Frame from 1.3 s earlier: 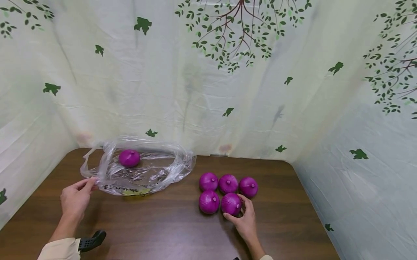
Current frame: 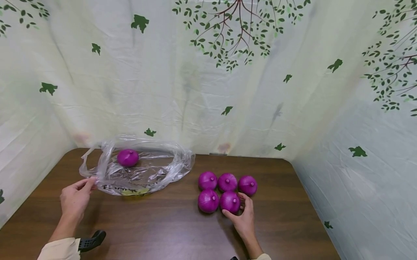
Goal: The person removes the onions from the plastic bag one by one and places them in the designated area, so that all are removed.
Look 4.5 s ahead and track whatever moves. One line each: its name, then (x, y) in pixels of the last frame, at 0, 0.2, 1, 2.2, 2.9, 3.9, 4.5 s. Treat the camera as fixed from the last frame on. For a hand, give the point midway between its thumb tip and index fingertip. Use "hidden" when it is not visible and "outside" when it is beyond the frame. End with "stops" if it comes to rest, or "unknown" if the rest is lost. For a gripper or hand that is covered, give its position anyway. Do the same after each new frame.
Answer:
right hand: (224, 201) (226, 201) (218, 189) (169, 178) (147, 174) (135, 165) (132, 161)

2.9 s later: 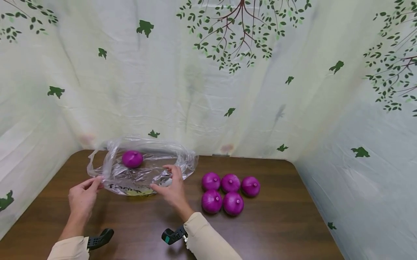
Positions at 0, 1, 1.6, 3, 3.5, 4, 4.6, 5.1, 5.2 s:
purple onion: (132, 159) (132, 159) (132, 159) (131, 159) (130, 159) (133, 163) (144, 168) (154, 170) (155, 171)
right hand: (151, 175) (139, 165) (137, 162) (126, 158) (123, 160) (126, 164) (137, 169) (145, 171) (147, 171)

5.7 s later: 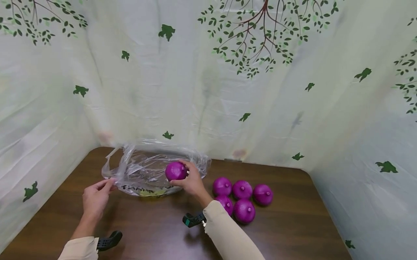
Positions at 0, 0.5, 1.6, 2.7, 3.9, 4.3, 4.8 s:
purple onion: (176, 172) (185, 172) (210, 180) (256, 196) (269, 214) stops
right hand: (168, 171) (178, 171) (204, 178) (249, 194) (262, 212) stops

